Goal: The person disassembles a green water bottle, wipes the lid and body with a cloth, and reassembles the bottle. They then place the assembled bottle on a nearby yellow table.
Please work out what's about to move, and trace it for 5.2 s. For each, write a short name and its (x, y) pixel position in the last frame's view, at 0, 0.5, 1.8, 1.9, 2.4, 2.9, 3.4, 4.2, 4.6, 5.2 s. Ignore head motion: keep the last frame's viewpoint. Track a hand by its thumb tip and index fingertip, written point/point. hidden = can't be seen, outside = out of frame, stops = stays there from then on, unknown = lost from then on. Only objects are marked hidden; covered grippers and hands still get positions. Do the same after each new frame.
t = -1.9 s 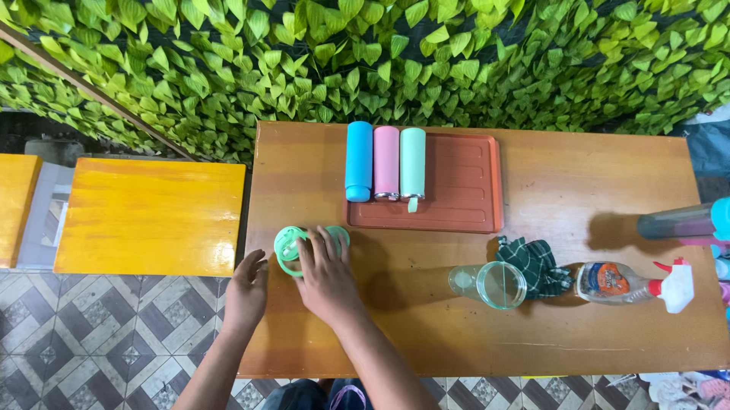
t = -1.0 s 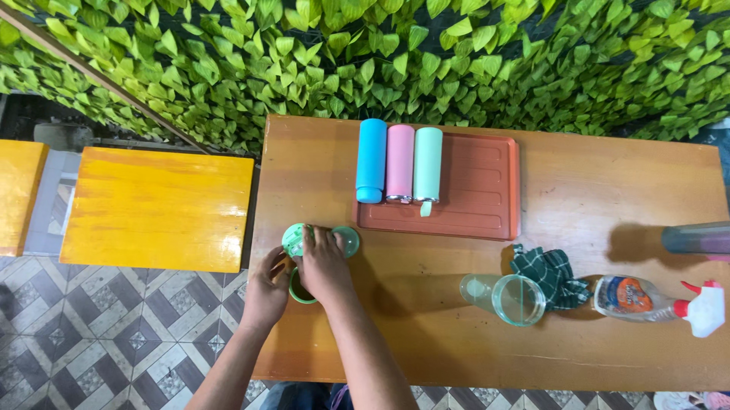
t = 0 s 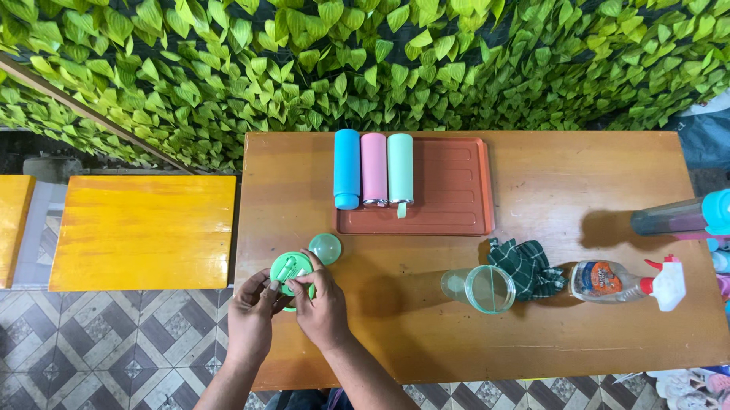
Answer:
green bottle lid with spout: (291, 272) (290, 272) (295, 280) (294, 280) (301, 283) (297, 284) (286, 290) (281, 306) (285, 302) (291, 296)
left hand: (274, 283)/(278, 271) (274, 284)/(276, 273) (279, 286)/(281, 275) (280, 286)/(280, 276) (285, 281)/(288, 270) (290, 280)/(295, 270) (288, 277)/(293, 277) (292, 291)/(297, 287) (284, 276)/(294, 279) (277, 273)/(283, 269)
right hand: (290, 281)/(304, 277) (285, 290)/(295, 286) (306, 295)/(293, 272) (305, 297)/(293, 271) (307, 272)/(301, 270) (306, 270)/(298, 268) (302, 281)/(292, 270) (294, 301)/(288, 276) (294, 293)/(291, 274) (289, 286)/(299, 271)

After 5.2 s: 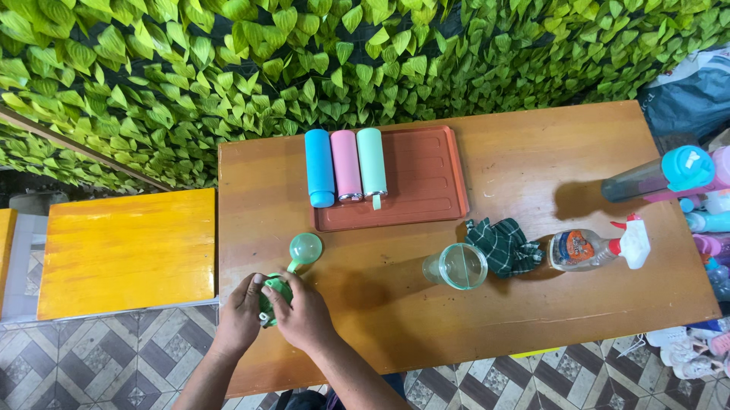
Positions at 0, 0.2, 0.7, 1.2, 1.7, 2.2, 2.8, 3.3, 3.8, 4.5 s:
green bottle lid with spout: (273, 301) (268, 299) (275, 290) (309, 258) (389, 245) (442, 260) (443, 261) (456, 271) (453, 291) hidden
dark green checked cloth: (503, 246) (503, 246) (503, 246) (503, 246) (503, 246) (503, 246) (495, 247) (529, 251) (504, 282) (487, 297)
left hand: (258, 280)/(265, 276) (254, 278)/(265, 278) (259, 274)/(269, 272) (289, 260)/(294, 247) (368, 248)/(374, 236) (425, 264)/(426, 250) (426, 264)/(425, 249) (439, 271)/(438, 259) (447, 288)/(448, 276) (409, 288)/(427, 283)
right hand: (268, 291)/(278, 275) (265, 287)/(263, 268) (278, 281)/(277, 261) (370, 252)/(358, 227) (506, 245)/(469, 214) (565, 245)/(522, 222) (489, 266)/(504, 242) (542, 284)/(558, 254) (519, 297)/(518, 285) (506, 329)/(512, 299)

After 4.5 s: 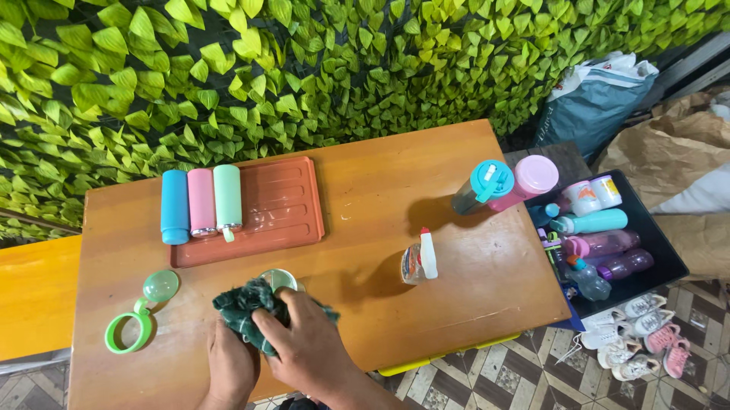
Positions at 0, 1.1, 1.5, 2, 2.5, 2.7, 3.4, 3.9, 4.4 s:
green bottle lid with spout: hidden (247, 327) (252, 332) (241, 318) (252, 334) (252, 318) (274, 326) (275, 325) (290, 309)
dark green checked cloth: (253, 311) (300, 306) (291, 320) (271, 341) (296, 322) (274, 337) (304, 332) (302, 341) (309, 310)
left hand: (223, 309)/(244, 302) (204, 314)/(252, 296) (210, 323)/(252, 298) (200, 315)/(246, 289) (209, 316)/(255, 297) (217, 309)/(260, 294) (240, 299)/(279, 294) (245, 300)/(278, 291) (286, 314)/(289, 287)
right hand: (266, 341)/(257, 310) (299, 340)/(296, 313) (284, 352)/(283, 338) (249, 387)/(245, 366) (295, 353)/(301, 328) (285, 354)/(287, 337) (313, 311)/(298, 306) (319, 310)/(290, 311) (305, 307)/(300, 299)

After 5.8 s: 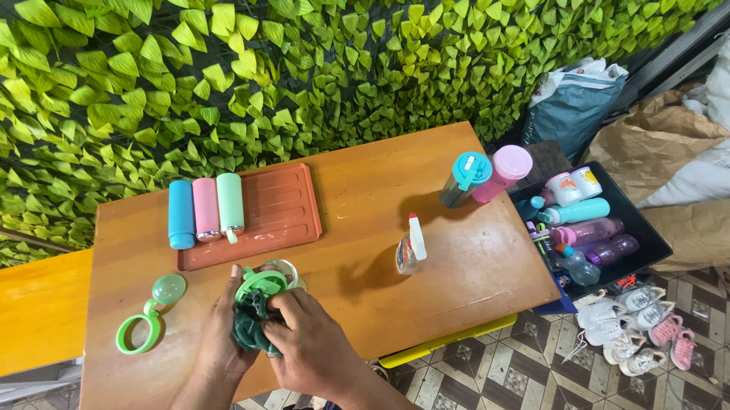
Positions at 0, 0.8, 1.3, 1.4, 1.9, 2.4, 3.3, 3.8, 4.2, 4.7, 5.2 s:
green bottle lid with spout: (261, 290) (254, 299) (239, 297) (242, 298) (245, 301) (204, 284) (254, 307) stops
dark green checked cloth: (255, 320) (279, 310) (305, 309) (318, 289) (344, 274) (335, 270) stops
left hand: (233, 272)/(262, 275) (234, 278)/(260, 273) (214, 277)/(240, 271) (220, 274)/(251, 271) (224, 277)/(252, 277) (181, 270)/(197, 259) (271, 316)/(247, 281) (268, 325)/(227, 294) (265, 325)/(230, 295) (173, 275)/(159, 245) (55, 339)/(46, 315)
right hand: (273, 344)/(267, 329) (285, 336)/(280, 311) (311, 285)/(309, 272) (333, 264)/(328, 250) (364, 243)/(360, 239) (344, 262)/(364, 243) (345, 276)/(364, 256) (348, 275)/(367, 255) (349, 272)/(368, 251) (311, 230)/(332, 192) (159, 253)/(181, 203)

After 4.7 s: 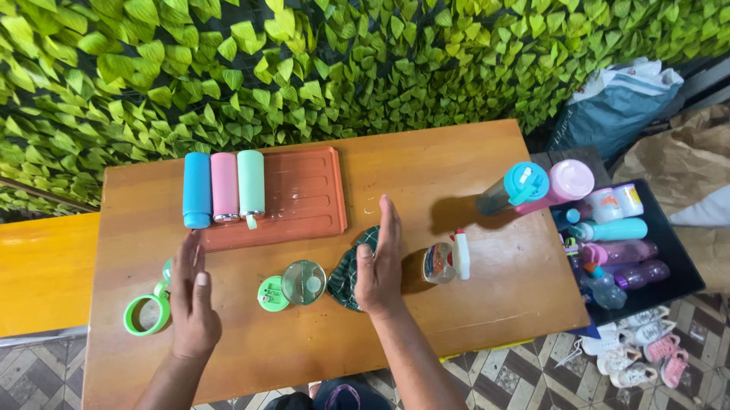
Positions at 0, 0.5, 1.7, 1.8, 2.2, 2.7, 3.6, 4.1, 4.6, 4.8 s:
green plastic ring collar: (147, 314) (147, 314) (145, 312) (148, 312) (147, 309) (102, 277) (149, 316) (219, 289) (214, 297) (218, 299)
left hand: (204, 273)/(189, 238) (74, 329)/(63, 299) (101, 348)/(102, 328) (103, 349)/(103, 331) (100, 344)/(102, 326) (44, 294)/(51, 275) (127, 321)/(152, 328) (119, 299)/(165, 287) (132, 284)/(176, 264) (139, 281)/(185, 264)
right hand: (366, 247)/(388, 202) (200, 263)/(224, 202) (117, 337)/(112, 322) (127, 336)/(120, 322) (124, 333)/(119, 322) (35, 317)/(36, 290) (196, 262)/(184, 243) (196, 278)/(194, 265) (185, 287)/(209, 262) (219, 280)/(231, 245)

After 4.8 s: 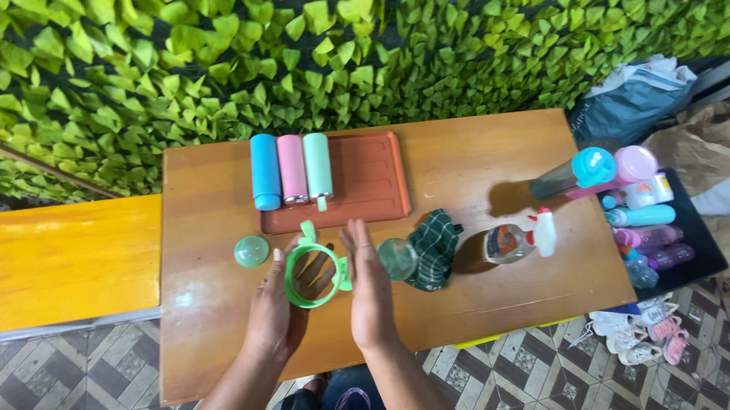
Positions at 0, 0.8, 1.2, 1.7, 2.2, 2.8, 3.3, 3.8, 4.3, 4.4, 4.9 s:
green plastic ring collar: (311, 276) (324, 264) (347, 263) (354, 242) (352, 257) (356, 273) (342, 293) (353, 278) (340, 295) (341, 284) hidden
dark green checked cloth: (433, 248) (422, 243) (410, 234) (344, 256) (341, 268) (340, 295) (362, 256) (366, 266) (400, 259) (418, 258) (352, 270)
left hand: (273, 253)/(304, 238) (287, 247)/(318, 231) (309, 252)/(332, 238) (320, 228)/(350, 212) (314, 239)/(357, 242) (339, 242)/(377, 253) (320, 274)/(339, 255) (345, 275)/(343, 246) (329, 265)/(330, 260) (322, 270)/(336, 262) (296, 287)/(315, 278)
right hand: (367, 251)/(357, 220) (420, 259)/(425, 235) (442, 265)/(441, 229) (366, 284)/(354, 256) (369, 291)/(360, 272) (364, 316)/(366, 295) (376, 256)/(385, 240) (367, 267)/(385, 257) (413, 247)/(408, 240) (431, 251)/(431, 236) (367, 305)/(357, 273)

